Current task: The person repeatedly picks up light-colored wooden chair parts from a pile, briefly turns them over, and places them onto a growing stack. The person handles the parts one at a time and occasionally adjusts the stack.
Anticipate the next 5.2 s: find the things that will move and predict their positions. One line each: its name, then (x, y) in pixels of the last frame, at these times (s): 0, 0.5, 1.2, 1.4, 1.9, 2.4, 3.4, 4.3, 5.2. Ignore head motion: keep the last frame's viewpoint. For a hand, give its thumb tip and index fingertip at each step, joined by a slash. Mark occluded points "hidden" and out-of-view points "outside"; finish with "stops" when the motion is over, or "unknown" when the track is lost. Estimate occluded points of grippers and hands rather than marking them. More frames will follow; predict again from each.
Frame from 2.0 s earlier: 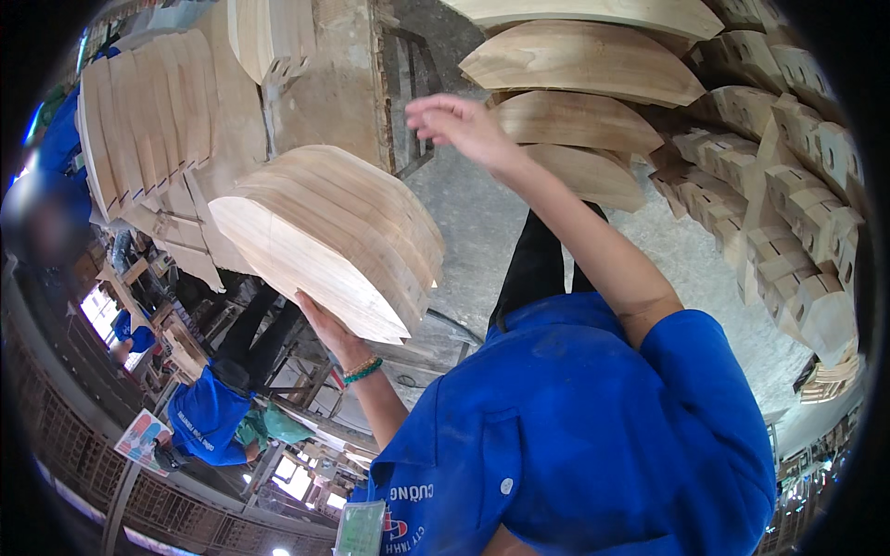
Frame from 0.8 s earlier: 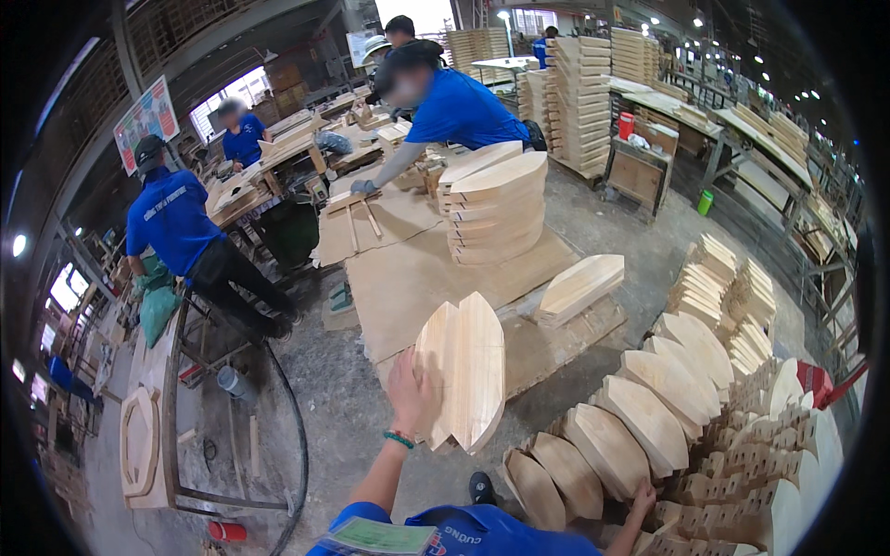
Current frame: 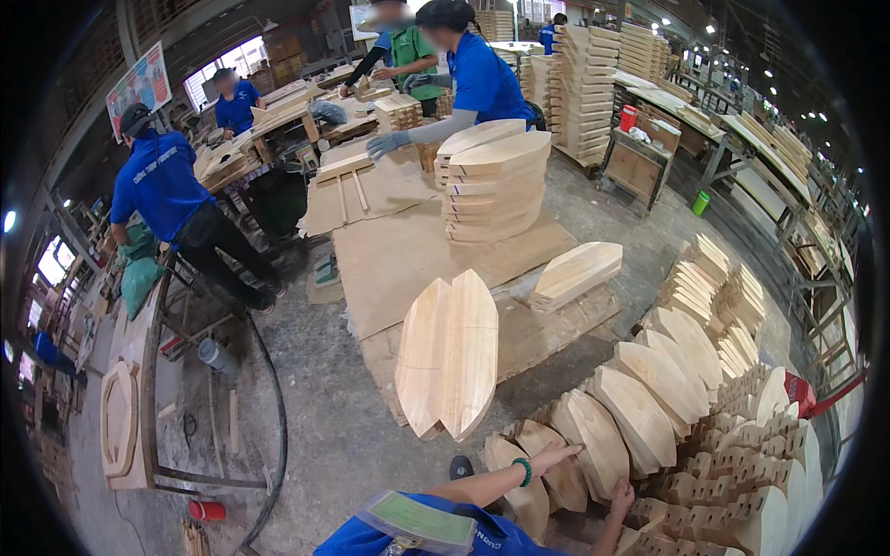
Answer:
curved light wooden chair part: (597, 442) (599, 446) (579, 456) (609, 424) (667, 391) (712, 369) (647, 424) (617, 445) (601, 437)
curved light wooden chair part: hidden hidden hidden hidden (690, 393) (739, 368) (667, 430) (636, 456) (625, 446)
left hand: (585, 443)/(562, 443) (602, 441)/(578, 440) (576, 450)/(567, 451) (602, 419)/(600, 418) (598, 420)/(598, 411) (581, 416)/(584, 411) (596, 424)/(596, 420) (620, 454)/(617, 437) (605, 449)/(599, 433)
right hand: (621, 475)/(626, 475) (612, 489)/(609, 492) (594, 482)/(596, 475) (626, 464)/(637, 444) (657, 423)/(691, 399) (715, 388)/(740, 373) (665, 449)/(659, 435) (612, 476)/(633, 467) (608, 461)/(615, 448)

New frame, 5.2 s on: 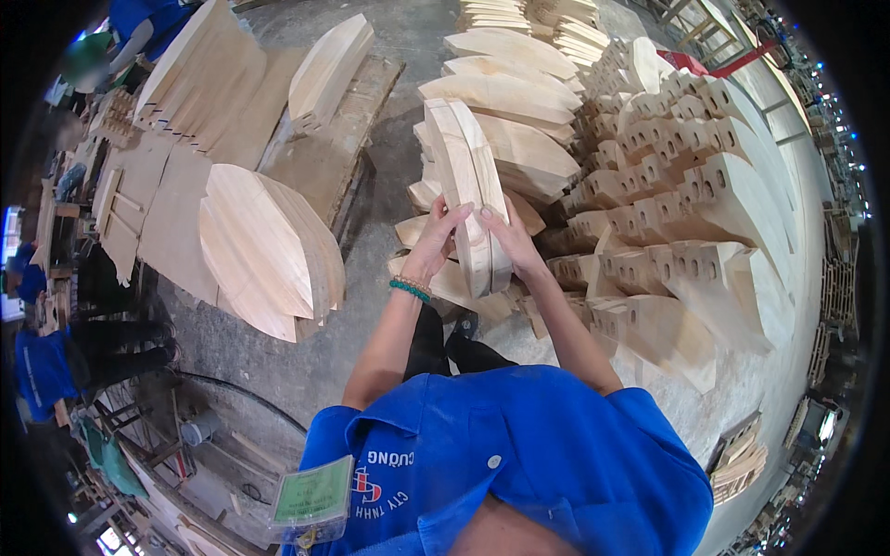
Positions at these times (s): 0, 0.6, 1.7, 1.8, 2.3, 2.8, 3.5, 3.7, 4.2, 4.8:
curved light wooden chair part: (456, 195) (262, 213) (242, 223) (242, 223) (242, 231) (264, 231) (251, 237) stops
curved light wooden chair part: (484, 188) (449, 185) (242, 255) (196, 235) (205, 272) (222, 251) (213, 265) stops
curved light wooden chair part: (523, 149) (523, 149) (523, 149) (523, 149) (523, 149) (523, 149) (465, 134) (480, 146) (509, 68) (493, 57)
left hand: (468, 204)/(457, 191) (296, 226)/(248, 235) (230, 291)/(210, 262) (197, 291)/(174, 272) (211, 285)/(218, 272) (222, 291)/(225, 286) (219, 293)/(221, 286) (228, 276)/(224, 269) (237, 264)/(231, 256) (215, 296)/(214, 286)
right hand: (484, 213)/(486, 193) (480, 198)/(465, 195) (293, 158)/(285, 122) (331, 88)/(329, 61) (256, 221)/(275, 166) (269, 208)/(278, 174) (493, 165)/(502, 118) (503, 155)/(509, 113) (530, 90)/(554, 69) (504, 89)/(523, 67)

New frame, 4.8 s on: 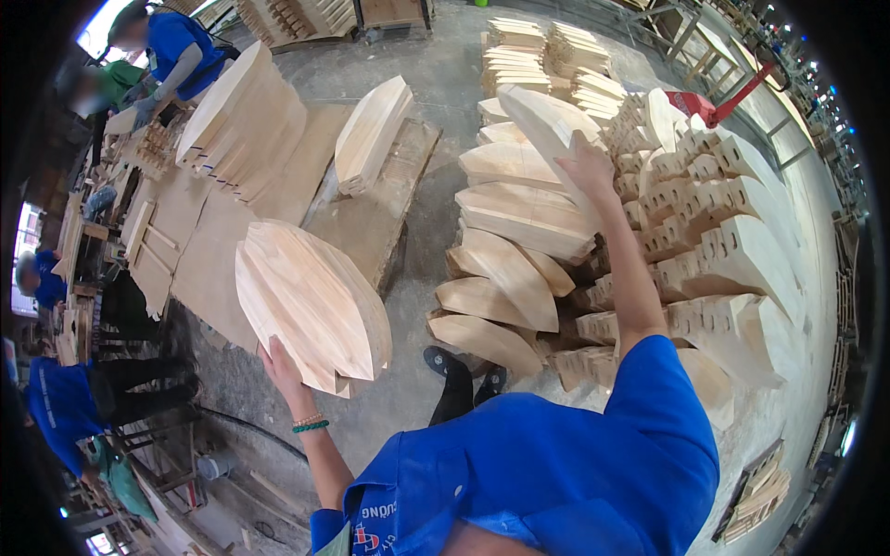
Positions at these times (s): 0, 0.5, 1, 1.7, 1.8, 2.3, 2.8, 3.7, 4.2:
curved light wooden chair part: (549, 132) (572, 152) (533, 175) (325, 344) (299, 346) (307, 302) (324, 295) (309, 298) (309, 298)
left hand: (271, 339)/(269, 328) (267, 341)/(247, 336) (292, 350)/(277, 327) (440, 342)/(323, 293) (419, 349)/(306, 302) (278, 332)/(249, 317) (285, 297)/(295, 279) (252, 352)/(240, 331) (256, 351)/(248, 335)
right hand: (556, 161)/(573, 138) (570, 138)/(599, 111) (551, 203)/(558, 165) (369, 280)/(353, 251) (355, 299)/(336, 269) (325, 249)/(326, 217) (344, 271)/(347, 245) (511, 302)/(538, 257) (508, 299)/(517, 262)

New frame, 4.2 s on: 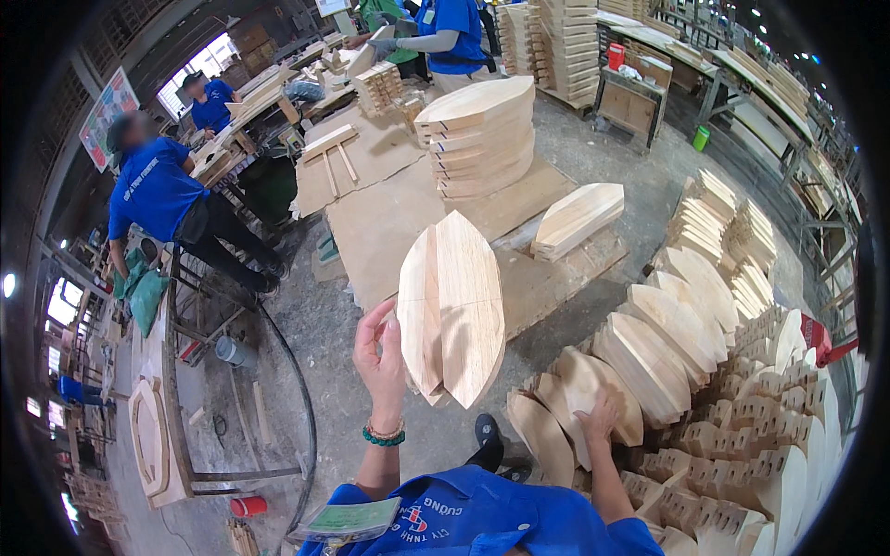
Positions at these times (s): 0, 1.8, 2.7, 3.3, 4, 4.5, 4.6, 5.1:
curved light wooden chair part: (584, 396) (595, 364) (464, 313) (467, 314) (462, 310) stops
curved light wooden chair part: hidden hidden (607, 401) (607, 401) (597, 396) (577, 401) (576, 403) (584, 381)
left hand: (392, 322)/(391, 305) (333, 371)/(333, 348) (419, 284)/(433, 269) (432, 288)/(449, 291) (428, 293)/(437, 289) (435, 293)/(448, 293) stops
right hand: (574, 415)/(600, 390) (603, 392)/(615, 369) (518, 270)/(520, 256) (495, 292)/(490, 277) (591, 427)/(633, 407) (577, 431)/(603, 415) (576, 426)/(596, 411) (587, 400)/(599, 384)

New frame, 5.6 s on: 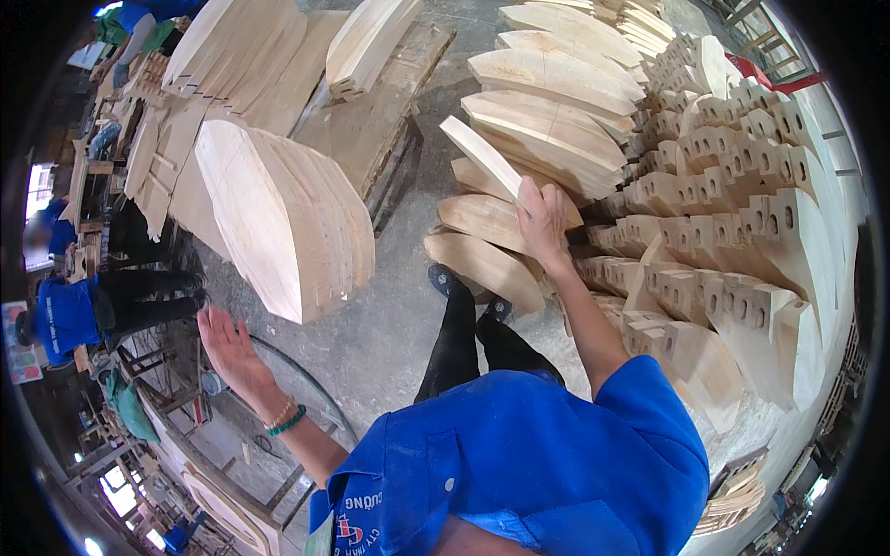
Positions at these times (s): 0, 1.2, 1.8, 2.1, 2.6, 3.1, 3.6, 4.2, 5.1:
curved light wooden chair part: (492, 165) (401, 277) (180, 331) (205, 320) (187, 315) (228, 270) (230, 238) (215, 236) (215, 236)
left hand: (204, 332)/(202, 311) (338, 335)/(283, 298) (215, 335)/(198, 314) (216, 315)/(227, 289) (201, 285)/(184, 269) (243, 257)/(224, 236) (245, 229)/(229, 214) (233, 243)/(227, 228) (229, 251)/(226, 237)
right hand: (516, 204)/(520, 178) (501, 259)/(467, 224) (441, 214)/(439, 171) (423, 217)/(416, 186) (431, 205)/(430, 180) (322, 162)/(328, 142) (283, 176)/(300, 145) (498, 271)/(511, 246) (498, 259)/(520, 216)

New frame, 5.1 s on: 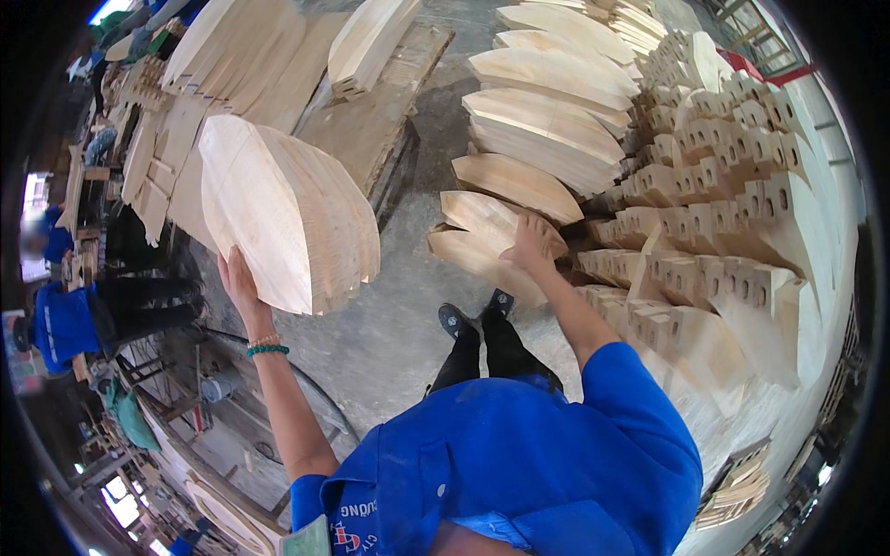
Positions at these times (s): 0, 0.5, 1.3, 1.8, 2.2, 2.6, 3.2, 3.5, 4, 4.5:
curved light wooden chair part: (496, 224) (471, 208) (481, 163) (481, 193) (423, 173) (238, 217) (253, 194) (241, 213) stops
curved light wooden chair part: hidden hidden (445, 233) (445, 233) (445, 233) (445, 233) (445, 233) (445, 233) (477, 211) (480, 185)
left hand: (233, 250)/(229, 237) (236, 245)/(233, 233) (236, 249)/(229, 237) (238, 240)/(229, 228) (238, 239)/(223, 229) (206, 219)/(217, 192) (218, 216)/(253, 186) (212, 229)/(243, 199) (215, 230)/(248, 203) (209, 236)/(252, 207)
right hand: (501, 256)/(522, 212) (490, 229)/(494, 203) (503, 188)/(508, 157) (502, 205)/(497, 174) (436, 144)/(439, 117) (234, 172)/(238, 138) (512, 199)/(525, 185) (506, 289)/(521, 247) (511, 249)/(525, 202) (512, 202)/(519, 172)

